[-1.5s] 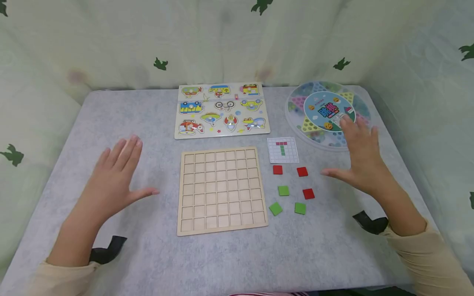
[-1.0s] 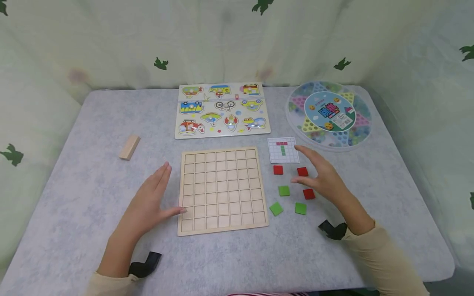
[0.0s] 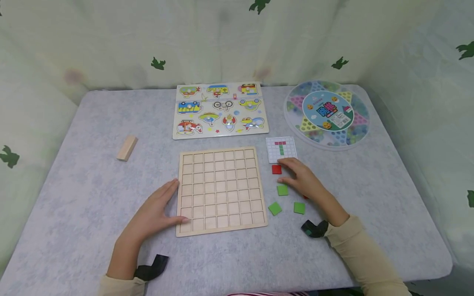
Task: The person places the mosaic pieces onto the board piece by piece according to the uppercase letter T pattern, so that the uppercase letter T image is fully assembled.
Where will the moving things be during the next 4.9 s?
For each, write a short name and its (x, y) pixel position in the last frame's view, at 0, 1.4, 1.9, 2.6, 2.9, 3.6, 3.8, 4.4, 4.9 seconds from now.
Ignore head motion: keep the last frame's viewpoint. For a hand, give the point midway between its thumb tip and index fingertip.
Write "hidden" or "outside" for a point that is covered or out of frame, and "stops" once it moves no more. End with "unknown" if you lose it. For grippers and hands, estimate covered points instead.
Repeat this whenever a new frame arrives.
red square mosaic tile: (276, 170) (234, 151) (211, 163) (209, 166) stops
right hand: (271, 170) (229, 152) (203, 162) (202, 166) (210, 159) (279, 159) (286, 162) (292, 170) (293, 172)

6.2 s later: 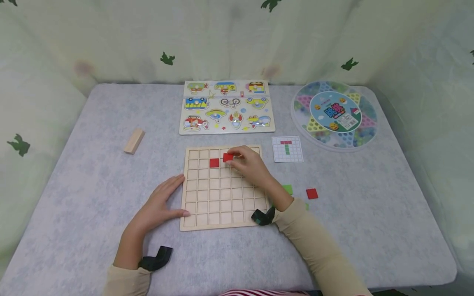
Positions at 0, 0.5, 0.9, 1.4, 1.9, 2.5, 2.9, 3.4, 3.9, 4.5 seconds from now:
red square mosaic tile: (312, 194) (312, 194) (312, 194) (312, 194) (312, 194) (312, 194) (312, 194) (312, 194) (312, 194) (287, 166)
right hand: (220, 158) (218, 162) (218, 161) (225, 155) (274, 164) (302, 183) (304, 187) (303, 191) (303, 195) (278, 168)

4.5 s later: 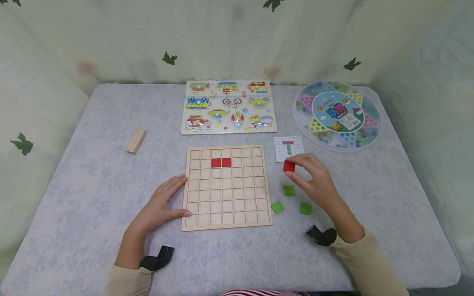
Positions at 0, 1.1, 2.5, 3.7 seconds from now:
red square mosaic tile: (289, 166) (238, 162) stops
right hand: (279, 169) (230, 161) (282, 183) (282, 193)

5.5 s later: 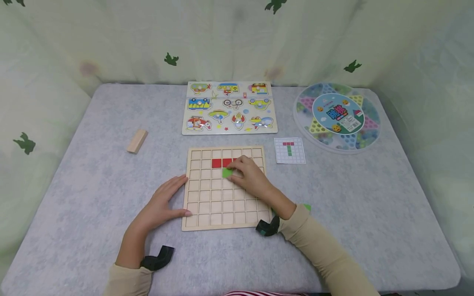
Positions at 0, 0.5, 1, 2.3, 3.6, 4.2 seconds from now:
green square mosaic tile: (278, 208) (278, 208) (278, 208) (278, 208) (246, 183) (229, 182)
right hand: (220, 173) (224, 170) (259, 180) (269, 205) (238, 185) (220, 184)

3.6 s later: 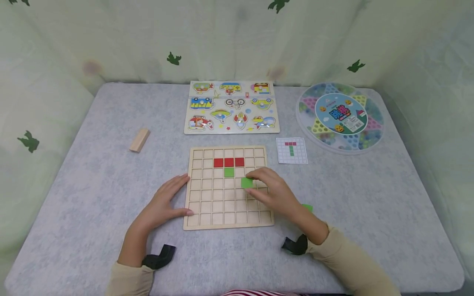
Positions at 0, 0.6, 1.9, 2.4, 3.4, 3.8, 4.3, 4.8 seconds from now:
green square mosaic tile: (247, 183) (230, 182) stops
green square mosaic tile: (307, 209) (307, 209) (307, 209) (307, 209) (307, 209) (307, 209) (302, 202) (257, 193)
right hand: (239, 185) (222, 183) (267, 181) (293, 196) (299, 204) (301, 209) (295, 203) (255, 195)

